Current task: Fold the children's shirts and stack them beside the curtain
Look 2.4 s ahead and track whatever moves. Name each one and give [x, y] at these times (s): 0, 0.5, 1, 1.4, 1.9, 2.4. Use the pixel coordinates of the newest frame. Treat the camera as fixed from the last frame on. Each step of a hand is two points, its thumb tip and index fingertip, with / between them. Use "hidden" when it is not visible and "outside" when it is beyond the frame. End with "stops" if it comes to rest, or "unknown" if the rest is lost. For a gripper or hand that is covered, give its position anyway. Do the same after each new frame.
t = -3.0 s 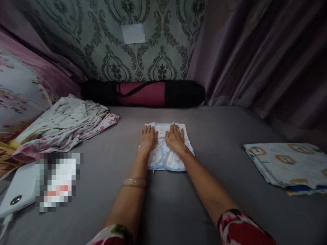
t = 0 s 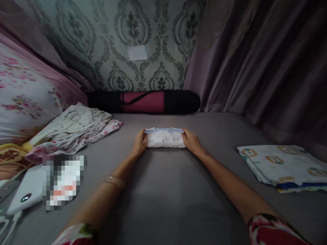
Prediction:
left hand: [146, 134]/[149, 133] [147, 131]/[148, 130] [146, 130]/[145, 132] [146, 129]/[146, 127] [164, 137]/[163, 131] [163, 136]/[161, 131]
right hand: [183, 134]/[180, 132] [182, 130]/[183, 131] [183, 129]/[183, 131] [186, 127]/[185, 128] [166, 138]/[164, 131] [166, 137]/[164, 131]

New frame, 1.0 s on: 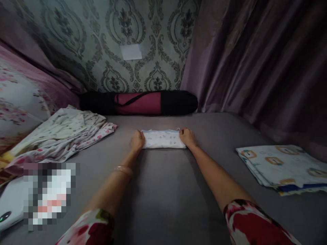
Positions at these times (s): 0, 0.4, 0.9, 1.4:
left hand: [142, 133]/[142, 134] [143, 131]/[142, 130] [161, 139]/[160, 134] [160, 139]/[159, 134]
right hand: [181, 131]/[181, 132] [184, 128]/[183, 130] [163, 141]/[161, 133] [163, 140]/[161, 134]

